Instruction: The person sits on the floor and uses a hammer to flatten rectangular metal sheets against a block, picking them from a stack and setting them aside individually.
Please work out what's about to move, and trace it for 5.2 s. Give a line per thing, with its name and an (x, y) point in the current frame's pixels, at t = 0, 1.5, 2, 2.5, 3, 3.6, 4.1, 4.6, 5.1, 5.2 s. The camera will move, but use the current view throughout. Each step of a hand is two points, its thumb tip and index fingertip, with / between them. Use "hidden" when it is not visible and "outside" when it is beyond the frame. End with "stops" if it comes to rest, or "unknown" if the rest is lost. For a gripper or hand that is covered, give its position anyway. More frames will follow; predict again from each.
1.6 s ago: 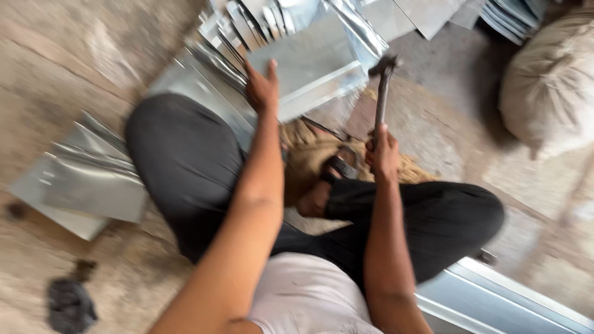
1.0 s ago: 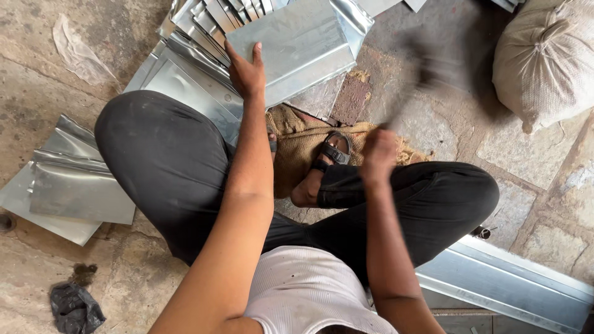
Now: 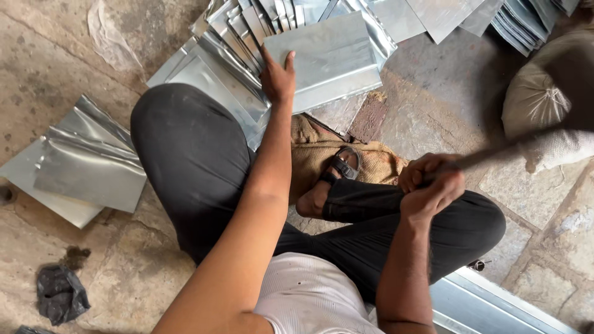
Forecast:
metal hammer: (520, 144) (348, 122) (426, 137) (499, 191) (366, 129) (393, 111) (427, 127) (518, 204) (459, 103) (512, 155)
rectangular metal sheet with JSW logo: (322, 59) (326, 56) (328, 56) (338, 57) (334, 61) (332, 54) (331, 53) (330, 50) stops
left hand: (293, 53)/(259, 45) (293, 49)/(265, 43) (294, 48)/(267, 42) (303, 47)/(282, 48) (296, 54)/(279, 56) (292, 36)/(269, 42) (290, 36)/(271, 44) (289, 34)/(272, 43) (284, 32)/(269, 40) (283, 34)/(269, 43)
right hand: (447, 173)/(420, 171) (353, 150)/(351, 163) (371, 157)/(365, 157) (438, 196)/(421, 181) (362, 158)/(356, 169) (385, 141)/(372, 161) (381, 157)/(375, 150) (453, 180)/(440, 164) (430, 150)/(409, 150) (466, 173)/(438, 158)

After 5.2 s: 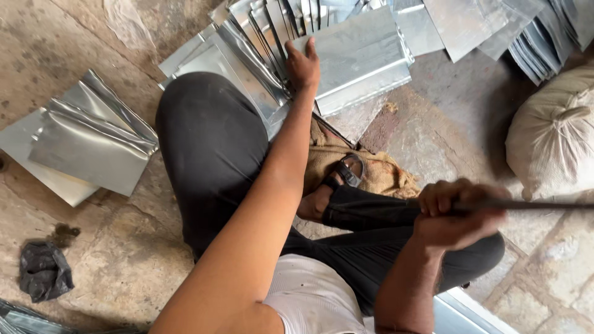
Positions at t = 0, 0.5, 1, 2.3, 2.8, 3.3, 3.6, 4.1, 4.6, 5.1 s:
metal hammer: (534, 205) (391, 129) (348, 150) (386, 150) (385, 158) (385, 158) (385, 159) (387, 158) (389, 161) (387, 164)
rectangular metal sheet with JSW logo: (354, 60) (343, 55) (354, 60) (357, 52) (350, 79) (348, 89) (352, 85) (350, 79) (343, 80) (337, 77)
left hand: (311, 39)/(294, 44) (300, 32)/(281, 34) (308, 35)/(293, 40) (327, 46)/(316, 41) (339, 131)/(354, 128) (334, 145)/(353, 141) (327, 149)/(352, 134) (329, 135)/(343, 118) (297, 95)/(278, 99) (287, 64)/(287, 49)
right hand: (487, 215)/(458, 193) (381, 163)/(372, 166) (358, 176)/(348, 182) (373, 160)/(364, 165) (380, 164)/(366, 167) (379, 165)/(366, 167) (377, 165)/(365, 168) (378, 164)/(367, 169) (379, 166)/(367, 170) (374, 168)/(365, 174)

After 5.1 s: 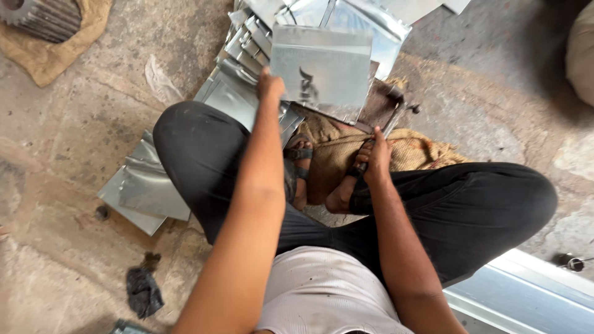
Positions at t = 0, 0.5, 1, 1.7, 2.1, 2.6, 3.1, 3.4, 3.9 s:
metal hammer: (392, 120) (390, 117) (390, 113) (356, 111) (379, 95) (352, 110) (406, 114) (409, 66) (369, 93)
rectangular metal sheet with JSW logo: (321, 67) (311, 65) (321, 59) (329, 50) (331, 50) (330, 50) (333, 53) stops
left hand: (275, 77)/(273, 66) (293, 60)/(267, 67) (315, 67)/(278, 51) (319, 62)/(300, 48) (326, 64)/(304, 48) (321, 62)/(302, 48) stops
right hand: (379, 128)/(375, 137) (374, 128)/(372, 136) (375, 123)/(374, 132) (360, 126)/(356, 139) (374, 116)/(370, 129) (360, 132)/(360, 145) (380, 132)/(377, 142) (399, 110)/(388, 123) (367, 119)/(366, 131)

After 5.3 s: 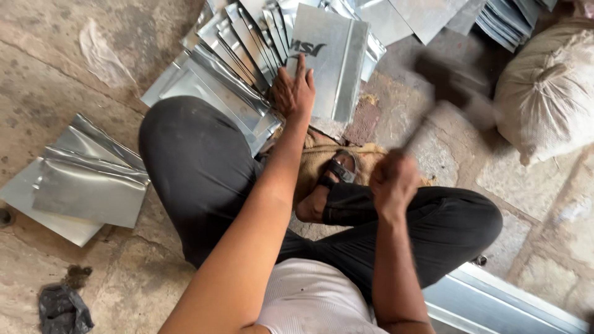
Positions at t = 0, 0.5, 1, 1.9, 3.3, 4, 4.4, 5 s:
metal hammer: (425, 122) (371, 122) (344, 133) (406, 139) (390, 101) (391, 99) (389, 89) (385, 113)
rectangular metal sheet with JSW logo: (328, 63) (323, 66) (322, 62) (302, 50) (312, 72) (315, 75) (314, 77) (303, 84)
left hand: (309, 71)/(297, 53) (306, 70)/(295, 52) (305, 72)/(295, 55) (293, 60)/(260, 34) (296, 81)/(273, 46) (294, 85)/(276, 48) (293, 87)/(278, 47) (309, 87)/(308, 62)
right hand: (400, 160)/(382, 166) (371, 155)/(359, 170) (351, 160)/(340, 170) (393, 167)/(375, 169) (381, 131)/(367, 140) (382, 117)/(370, 131) (383, 111)/(375, 116) (380, 128)/(368, 137)

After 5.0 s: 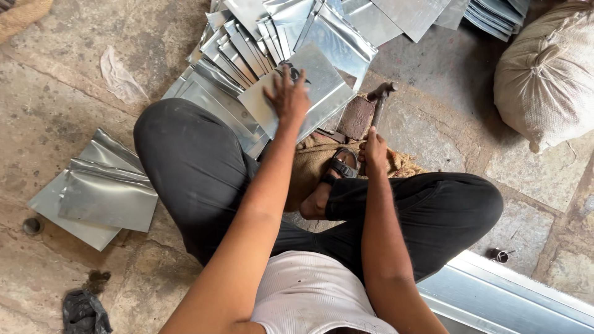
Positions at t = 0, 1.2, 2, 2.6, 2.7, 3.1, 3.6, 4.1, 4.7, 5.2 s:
metal hammer: (378, 113) (481, 115) (347, 100) (346, 106) (373, 85) (375, 101) (375, 93) (355, 101) (354, 96) (366, 92)
left hand: (302, 94)/(300, 71) (317, 90)/(313, 66) (308, 93)/(307, 66) stops
right hand: (374, 128)/(365, 138) (417, 124)/(396, 127) (354, 121)/(347, 136) (357, 120)/(350, 133) (370, 112)/(362, 127) (369, 123)/(360, 130) (367, 115)/(365, 116) (363, 117)/(356, 130) (362, 118)/(356, 129) (365, 119)/(357, 134)

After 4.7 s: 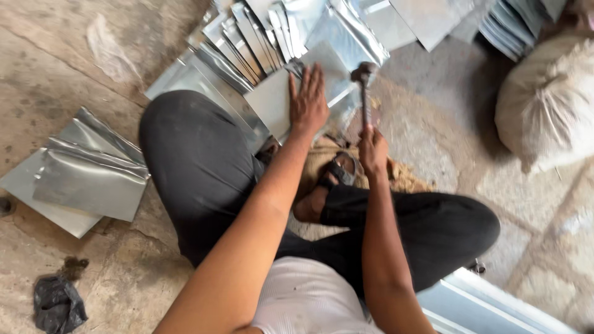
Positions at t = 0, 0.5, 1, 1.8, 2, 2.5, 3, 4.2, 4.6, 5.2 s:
metal hammer: (366, 104) (380, 103) (392, 112) (373, 147) (379, 151) (398, 135) (457, 167) (468, 107) (353, 135) (347, 133)
rectangular metal sheet with JSW logo: (305, 93) (310, 93) (308, 91) (374, 58) (346, 87) (316, 70) (316, 62) stops
left hand: (320, 93)/(320, 66) (322, 95)/(322, 67) (318, 91)/(317, 66) (349, 81)/(357, 83) (326, 104)/(338, 99) (331, 92)/(325, 67) (308, 79)/(317, 63) (313, 75)/(307, 50) (315, 76)/(309, 51) (318, 75)/(312, 51)
right hand: (370, 127)/(362, 138) (375, 131)/(365, 145) (384, 135)/(372, 146) (378, 141)/(363, 155) (386, 149)/(368, 157) (386, 146)/(373, 151) (405, 171)/(397, 167) (431, 149)/(423, 147) (363, 151)/(360, 145) (355, 155)/(347, 166)

